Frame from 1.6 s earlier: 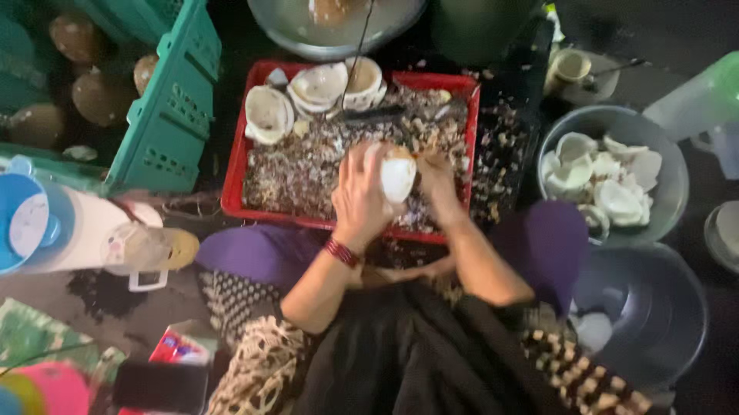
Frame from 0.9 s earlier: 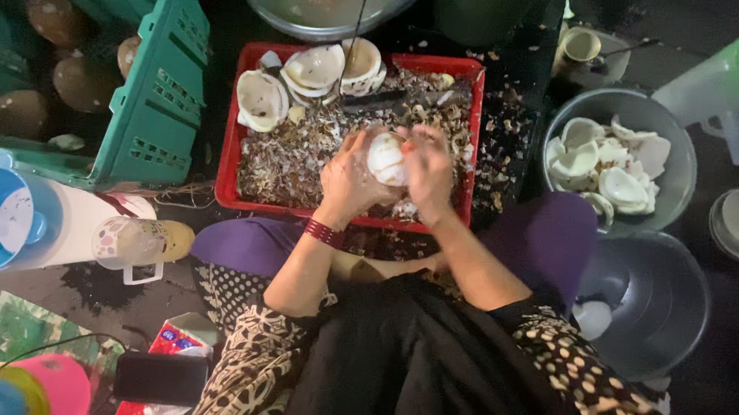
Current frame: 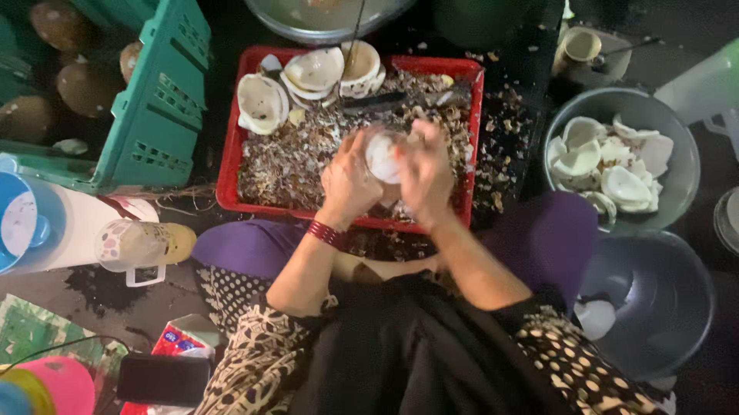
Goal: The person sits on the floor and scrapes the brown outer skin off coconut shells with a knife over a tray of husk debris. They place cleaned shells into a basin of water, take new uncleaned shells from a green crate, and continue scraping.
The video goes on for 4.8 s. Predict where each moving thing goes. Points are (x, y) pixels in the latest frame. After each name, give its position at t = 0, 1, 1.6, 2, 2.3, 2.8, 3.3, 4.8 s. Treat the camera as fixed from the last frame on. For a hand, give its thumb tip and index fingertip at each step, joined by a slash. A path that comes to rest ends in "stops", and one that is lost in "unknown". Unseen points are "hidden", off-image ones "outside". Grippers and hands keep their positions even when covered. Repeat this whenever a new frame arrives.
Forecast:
white peeled coconut: (385, 158) (394, 168) (386, 171) (388, 174) (386, 172) (391, 158) (390, 168) (394, 179)
small dark scraping knife: (387, 134) (415, 138) (433, 135) (415, 126) (424, 123) (366, 153) (397, 139) (422, 146)
left hand: (391, 170)/(381, 123) (394, 195)/(378, 140) (401, 205)/(352, 142) (396, 226)/(374, 143) (401, 205)/(370, 141) (403, 182)/(384, 134) (401, 202)/(384, 141) (403, 215)/(383, 147)
right hand: (404, 143)/(407, 138) (409, 145)/(407, 148) (432, 138)/(427, 142) (427, 144)/(419, 138) (422, 139)/(409, 134) (388, 163)/(389, 151) (409, 156)/(404, 157) (414, 146)/(405, 151)

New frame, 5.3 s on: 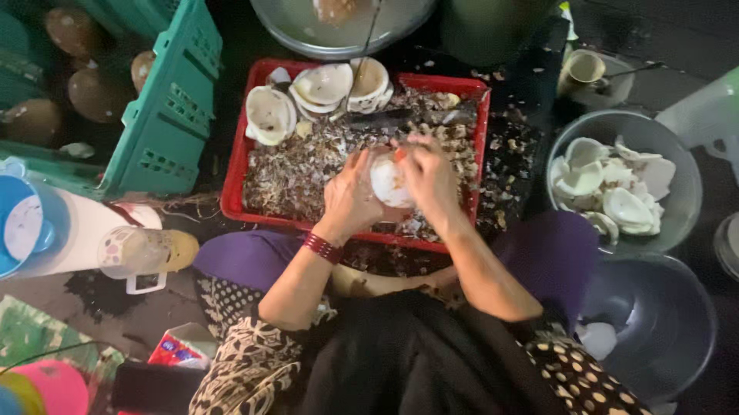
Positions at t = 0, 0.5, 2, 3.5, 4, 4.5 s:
small dark scraping knife: (395, 146) (420, 152) (403, 147) (391, 145) (379, 153) (413, 153)
left hand: (402, 213)/(384, 152) (407, 217)/(385, 154) (404, 209)/(386, 151) (404, 197)/(379, 144) (401, 194)/(377, 139) (405, 207)/(387, 148)
right hand: (404, 157)/(402, 158) (420, 149)/(412, 155) (406, 151)/(399, 147) (401, 156)/(403, 160) (409, 160)/(407, 163) (407, 149)/(397, 158)

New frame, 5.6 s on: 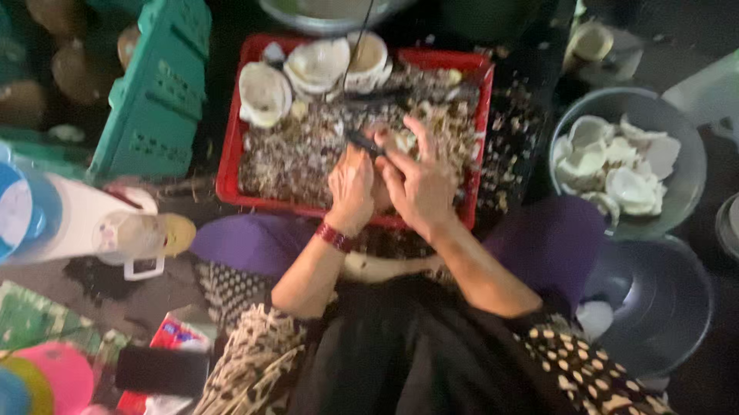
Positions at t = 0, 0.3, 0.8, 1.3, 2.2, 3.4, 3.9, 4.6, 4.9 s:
small dark scraping knife: (366, 143) (422, 141) (402, 127) (403, 128) (376, 135) (416, 137) (389, 131) (376, 126) (424, 132)
left hand: (398, 151)/(387, 127) (403, 200)/(390, 136) (408, 194)/(385, 130) (403, 191)/(383, 133) (401, 170)/(379, 124) (409, 190)/(387, 129) (403, 172)/(387, 126) (407, 176)/(385, 125) (400, 195)/(367, 127)
right hand: (394, 160)/(391, 135) (413, 141)/(410, 143) (411, 146)/(413, 135) (415, 136)/(416, 134) (407, 145)/(407, 144) (414, 137)/(405, 141) (405, 144)/(404, 134) (407, 139)/(408, 126) (430, 127)/(429, 122)

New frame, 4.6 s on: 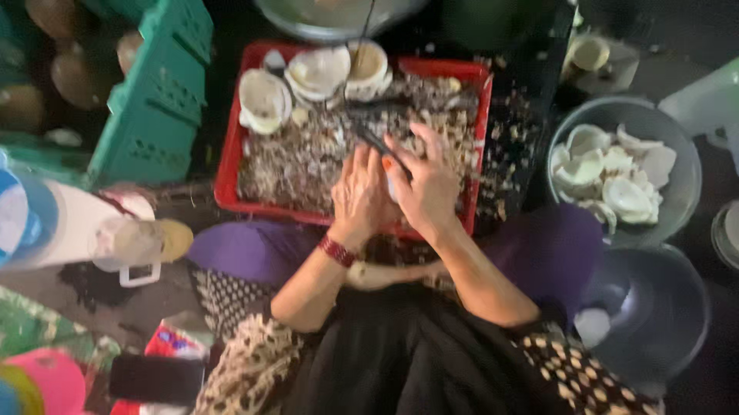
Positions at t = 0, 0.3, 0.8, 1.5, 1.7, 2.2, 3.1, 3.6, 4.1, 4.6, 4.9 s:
white peeled coconut: (393, 179) (386, 171) (392, 165) (389, 159) (393, 176) (383, 173) stops
small dark scraping knife: (374, 139) (420, 147) (395, 154) (355, 164) (420, 143) (446, 135) (400, 152) (405, 146) (360, 168) (411, 132) (401, 133)
left hand: (404, 189)/(382, 139) (397, 208)/(365, 141) (402, 195)/(390, 132) (399, 196)/(389, 139) (389, 215)/(395, 152) (387, 211)/(351, 142) (397, 205)/(363, 132) (397, 197)/(371, 145) (402, 192)/(360, 134) (402, 210)/(374, 139) (395, 210)/(370, 143)
right hand: (404, 153)/(405, 139) (427, 140)/(426, 134) (403, 171)/(398, 148) (392, 167)/(391, 154) (417, 142)/(417, 143) (443, 135)/(425, 128) (399, 159)/(400, 155) (408, 153)/(405, 149) (397, 168)/(395, 160) (412, 148)/(407, 149) (404, 153)/(402, 148)

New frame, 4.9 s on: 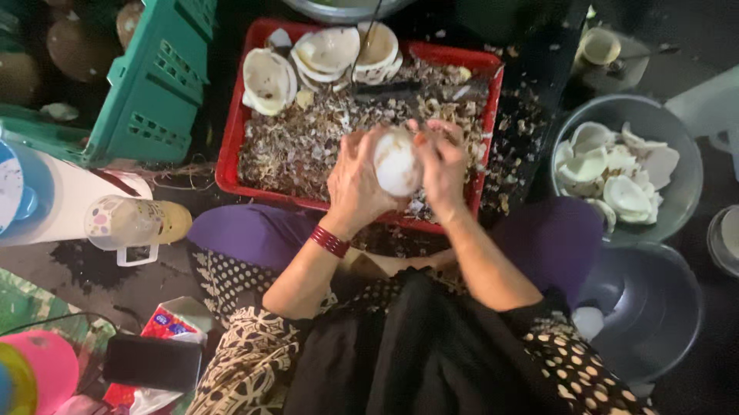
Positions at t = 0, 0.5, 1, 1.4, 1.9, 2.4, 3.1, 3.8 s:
white peeled coconut: (396, 161) (392, 155) (388, 151) (311, 110) (334, 117) (339, 102) (334, 122) (334, 100)
small dark scraping knife: (419, 122) (376, 144) (438, 99) (432, 175) stops
large dark-handled knife: (419, 89) (419, 89) (419, 89) (387, 97) (361, 112) (345, 92) (344, 117) (332, 107)
left hand: (403, 203)/(381, 133) (401, 168)/(380, 124) (406, 181)/(368, 127) (263, 120)/(296, 93) (284, 116)/(315, 96) (305, 123)/(327, 104) (284, 101)/(333, 97) (275, 113)/(328, 95)
right hand: (415, 144)/(412, 140) (403, 155)/(403, 153) (445, 108)/(441, 84) (414, 132)/(421, 112) (384, 164)/(381, 162) (371, 160)/(365, 163) (384, 172)/(379, 173) (378, 167)/(390, 146)

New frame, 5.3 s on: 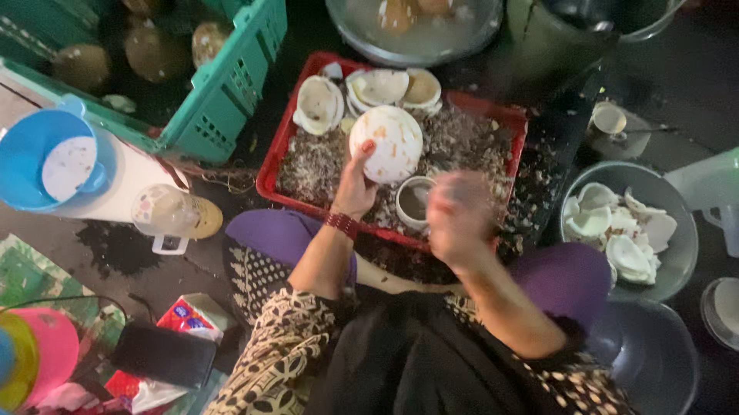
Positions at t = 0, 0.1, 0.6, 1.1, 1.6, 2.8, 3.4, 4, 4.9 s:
white peeled coconut: (386, 144) (394, 152) (378, 151) (377, 141) (388, 137) (382, 152) (383, 148) (421, 181) (436, 178)
large dark-handled knife: (460, 144) (398, 142) (460, 87) (400, 142) (421, 146) (399, 154) (450, 131) stops
left hand: (369, 147)/(380, 133) (373, 148)/(385, 135) (337, 144)/(372, 123) (353, 141)/(368, 125) (326, 150)/(355, 121) (363, 146)/(369, 130) (371, 145)/(366, 119) (410, 200)/(409, 150) (426, 196)/(407, 149)
right hand: (419, 179)/(426, 168) (423, 184)/(436, 168) (464, 166)/(444, 180) (419, 186)/(432, 197) (428, 178)/(417, 193) (421, 199)/(431, 198) (427, 187)/(448, 131) (437, 187)/(460, 141) (456, 195)/(481, 157)

